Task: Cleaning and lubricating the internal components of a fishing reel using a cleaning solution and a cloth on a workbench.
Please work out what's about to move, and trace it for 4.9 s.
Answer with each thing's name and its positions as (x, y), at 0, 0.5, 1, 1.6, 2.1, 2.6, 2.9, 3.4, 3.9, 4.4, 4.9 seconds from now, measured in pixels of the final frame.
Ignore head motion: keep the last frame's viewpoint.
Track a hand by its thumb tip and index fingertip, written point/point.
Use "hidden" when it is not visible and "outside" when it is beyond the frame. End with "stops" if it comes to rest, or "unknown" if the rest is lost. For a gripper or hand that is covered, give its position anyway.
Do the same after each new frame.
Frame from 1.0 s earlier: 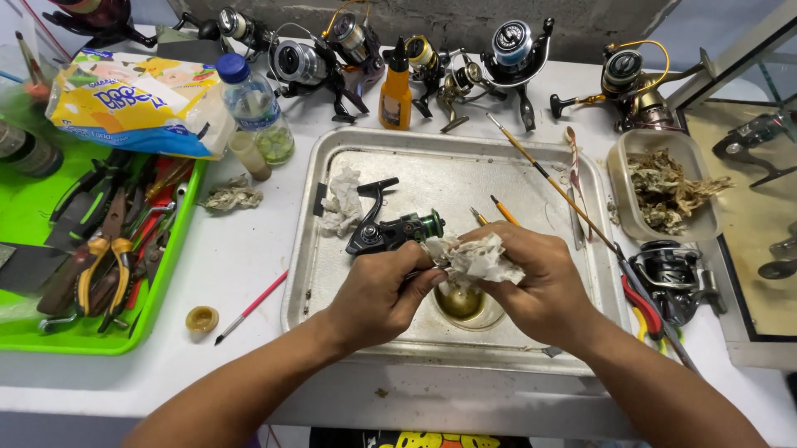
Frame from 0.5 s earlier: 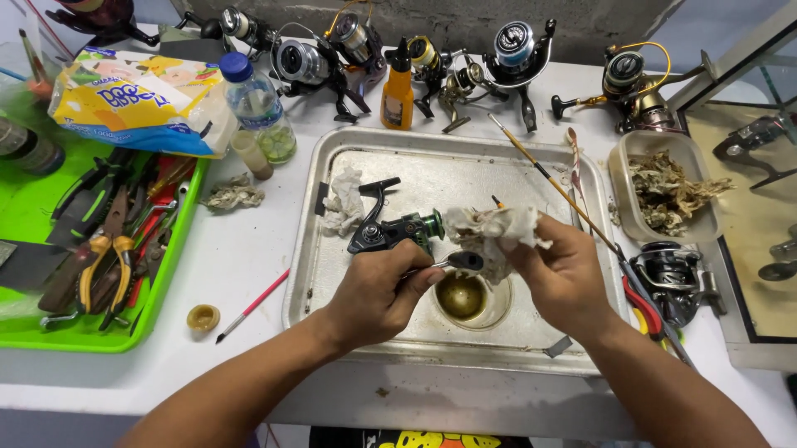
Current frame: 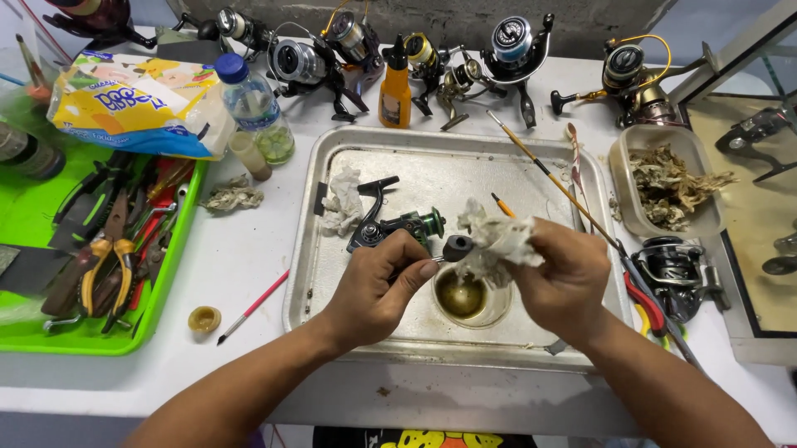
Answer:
crumpled white cleaning tissue: (498, 240) (465, 255) (464, 254) (466, 266) (507, 223) (485, 291) (485, 295) (450, 267) (457, 260) (470, 234) (456, 235)
reel handle with black knob: (452, 251) (440, 250) (450, 254) (451, 261) (459, 263) (460, 288) (459, 281) (467, 267) (467, 259) (458, 273) (454, 260)
left hand: (432, 262)/(429, 275) (431, 261)/(425, 271) (440, 268)/(432, 276) (437, 270)/(429, 283) (438, 272)/(430, 284) (452, 288)/(441, 300) (443, 280)/(435, 294) (446, 278)/(437, 289) (444, 276)/(436, 287) (440, 278)/(432, 291) (435, 267)/(426, 282)
right hand: (499, 248)/(502, 244) (482, 241)/(469, 229) (460, 274)/(454, 233) (455, 286)/(452, 258) (517, 236)/(499, 219) (505, 294)/(444, 271) (507, 314)/(431, 262) (459, 297)/(441, 266) (455, 277)/(460, 263) (487, 271)/(477, 234) (484, 267)/(451, 242)

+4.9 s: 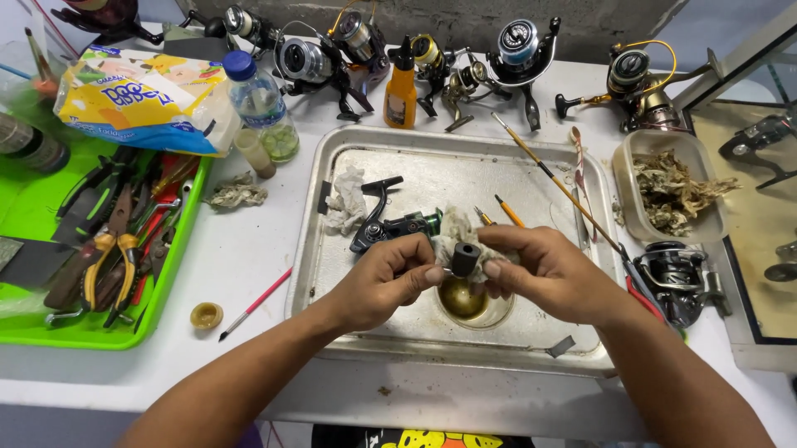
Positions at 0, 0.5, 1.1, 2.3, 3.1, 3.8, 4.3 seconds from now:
crumpled white cleaning tissue: (463, 236) (472, 279) (467, 319) (478, 281) (506, 196) (469, 263) (508, 202)
reel handle with black knob: (461, 261) (472, 273) (491, 313) (471, 275) stops
left hand: (441, 268)/(431, 283) (455, 284)/(444, 296) (448, 322)/(444, 329) (449, 286)/(439, 296) (446, 280)/(441, 280) (436, 278)/(440, 275) (448, 283)/(440, 280)
right hand: (490, 269)/(458, 243) (481, 305)/(453, 280) (492, 354)/(470, 333) (484, 291)/(488, 277) (519, 213)/(507, 195) (488, 270)/(475, 258) (514, 211)/(504, 193)

